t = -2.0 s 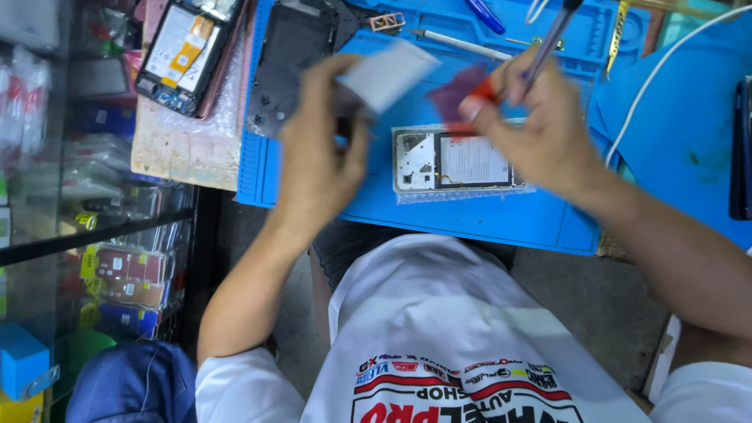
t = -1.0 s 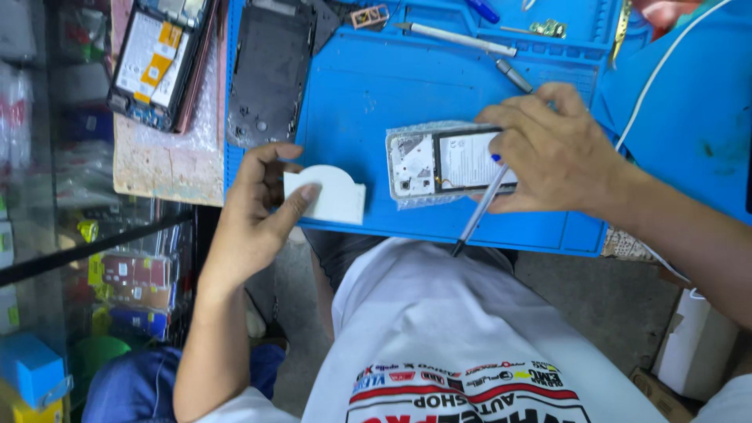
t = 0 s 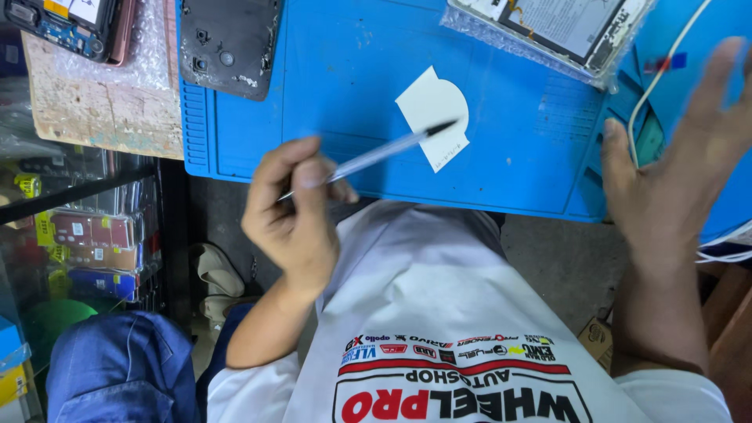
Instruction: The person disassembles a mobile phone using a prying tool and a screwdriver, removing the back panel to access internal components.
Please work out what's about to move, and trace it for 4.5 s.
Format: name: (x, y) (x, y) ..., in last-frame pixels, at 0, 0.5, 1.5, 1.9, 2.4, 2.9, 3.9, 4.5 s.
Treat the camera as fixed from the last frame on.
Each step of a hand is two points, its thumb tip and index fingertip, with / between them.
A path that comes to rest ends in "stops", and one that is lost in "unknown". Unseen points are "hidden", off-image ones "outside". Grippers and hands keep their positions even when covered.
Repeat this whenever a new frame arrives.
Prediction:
white paper piece: (432, 115) (472, 141) (396, 109) (404, 98) stops
clear ballpoint pen: (370, 157) (719, 210) (468, 147) (466, 141) (470, 140) (475, 142) (476, 140) (481, 130)
left hand: (331, 169)/(329, 151) (467, 148)/(526, 102) (407, 174)/(391, 133) (407, 159)/(394, 137) (410, 155)/(394, 139) (412, 152)/(396, 132) (411, 146)/(396, 131) (406, 142)/(395, 114)
right hand: (590, 159)/(621, 132) (692, 183)/(693, 171) (413, 127)/(423, 114) (403, 117)/(424, 106) (409, 117)/(427, 102) (415, 114)/(434, 100) (416, 109)/(436, 97) (421, 103)/(441, 89)

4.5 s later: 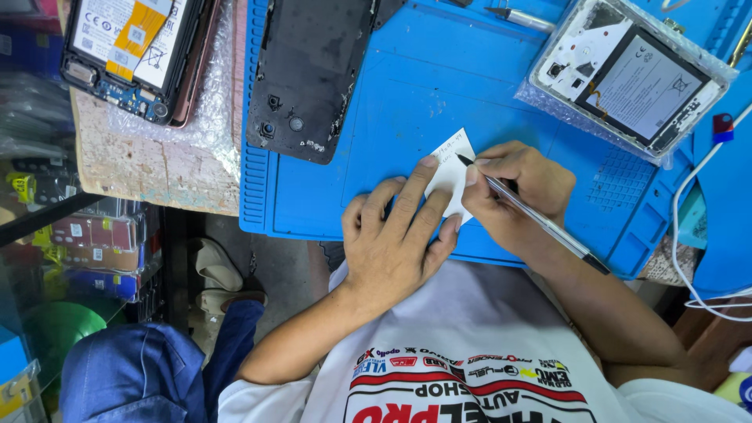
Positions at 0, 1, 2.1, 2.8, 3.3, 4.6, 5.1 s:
white paper piece: (450, 168) (450, 170) (448, 168) (452, 200) (487, 252) hidden hidden
clear ballpoint pen: (532, 214) (532, 211) (529, 210) (574, 287) (622, 302) hidden hidden
opened white phone: (631, 76) (631, 76) (631, 76) (631, 76) (631, 76) (641, 80) (528, 151)
bubble wrap sheet: (620, 89) (620, 89) (620, 89) (620, 89) (620, 89) (638, 94) (549, 150)
left hand: (452, 216)/(443, 189) (452, 214)/(448, 175) (451, 213)/(446, 175) (455, 229)/(421, 175) (479, 260)/(454, 219) (582, 143)/outside (521, 231)/(595, 137)
right hand: (466, 171)/(493, 166) (466, 168)/(492, 164) (468, 164)/(493, 160) (541, 234)/(561, 224) (587, 300)/(564, 281) (718, 172)/outside (690, 249)/outside

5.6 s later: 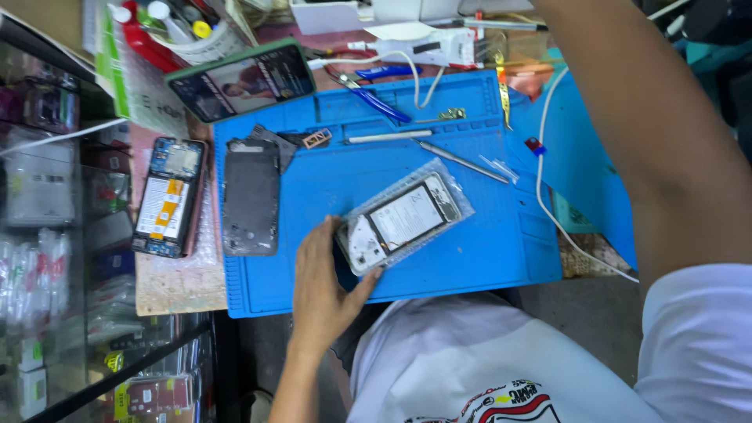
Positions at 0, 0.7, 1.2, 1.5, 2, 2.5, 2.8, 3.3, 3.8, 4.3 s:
opened white phone: (399, 221) (388, 202) (386, 204) (393, 209) (402, 210) (410, 217) (411, 218) (413, 219) (411, 216) (408, 213)
bubble wrap sheet: (405, 216) (393, 201) stops
blue rotary tool with metal rod: hidden hidden (612, 242) (518, 227) (514, 228) (490, 217) (486, 219) (478, 223) (469, 237) (461, 258)
left hand: (380, 270)/(327, 213) (371, 257)/(342, 208) (370, 259)/(347, 214) (391, 265)/(358, 222) (406, 265)/(370, 224) (409, 276)/(373, 232) (410, 275)/(374, 233) (409, 274)/(374, 233) (409, 274)/(373, 233) (409, 272)/(345, 241)
right hand: (522, 51)/(524, 23) (562, 165)/(573, 144) (623, 203)/(601, 186) (511, 235)/(509, 208) (537, 195)/(491, 207) (484, 240)/(477, 186) (482, 241)/(473, 181) (475, 243)/(464, 185) (471, 259)/(456, 201) (462, 277)/(444, 216)

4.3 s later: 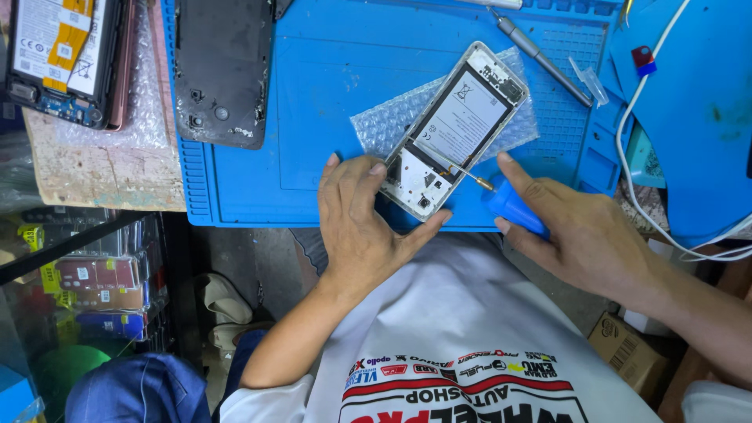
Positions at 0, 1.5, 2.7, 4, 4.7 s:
opened white phone: (452, 129) (436, 143) (436, 148) (428, 146) (435, 142)
blue rotary tool with metal rod: (516, 207) (545, 180) (544, 181) (593, 178) (579, 205)
left hand: (446, 213)/(378, 166) (396, 212)/(352, 137) (390, 212)/(357, 136) (389, 211)/(355, 139) (432, 176)/(423, 115)
right hand: (508, 228)/(510, 148) (534, 205)/(533, 126) (541, 209)/(536, 127) (579, 201)/(593, 126) (563, 226)/(579, 153)

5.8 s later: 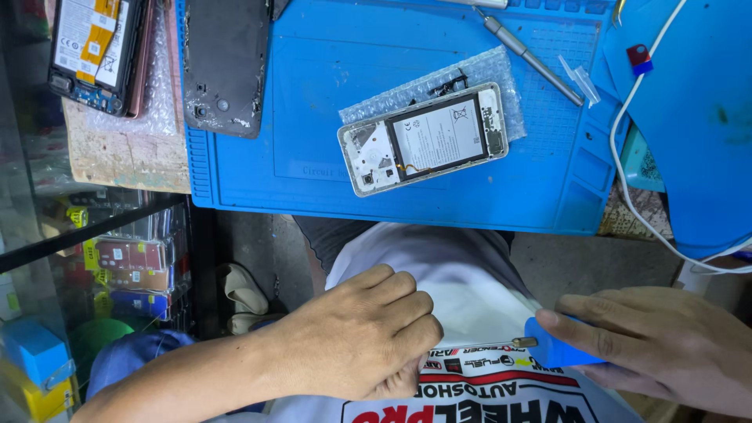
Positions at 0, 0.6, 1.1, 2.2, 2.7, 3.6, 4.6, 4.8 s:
opened white phone: (423, 139) (423, 139) (423, 139) (423, 131) (426, 131) (424, 129) (464, 142) (467, 144)
blue rotary tool with metal rod: (559, 344) (561, 266) (572, 259) (558, 172) stops
left hand: (406, 358)/(406, 342) (426, 105)/(417, 89) (427, 105)/(420, 104) (440, 175)/(445, 121) (439, 177)/(444, 123) (441, 176)/(445, 123) (481, 190)/(462, 125) (481, 193)/(462, 127)
right hand: (593, 378)/(549, 312) (567, 288)/(568, 242) (558, 275)/(579, 227) (542, 190)/(555, 132) (550, 188)/(564, 130) (549, 185)/(567, 131) (544, 188)/(565, 134) (547, 187)/(566, 137)

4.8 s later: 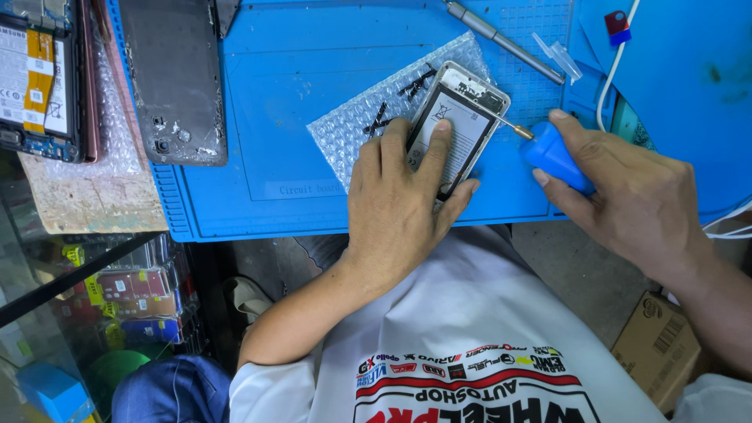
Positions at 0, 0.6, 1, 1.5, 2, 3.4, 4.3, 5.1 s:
blue rotary tool with metal rod: (556, 156) (552, 151) (552, 151) (572, 146) (572, 215) (549, 164) (532, 163) (542, 159)
left hand: (472, 191)/(441, 124) (471, 190)/(440, 123) (472, 190)/(440, 123) (473, 188)/(433, 119) (475, 168)/(460, 151) (458, 248)/(443, 157) (488, 237)/(459, 154) (488, 236)/(457, 155)
right hand: (543, 173)/(556, 117) (537, 167)/(551, 108) (535, 168)/(554, 104) (548, 166)/(580, 101) (562, 229)/(576, 178) (533, 185)/(550, 122) (521, 184)/(534, 119) (528, 179)/(544, 116)

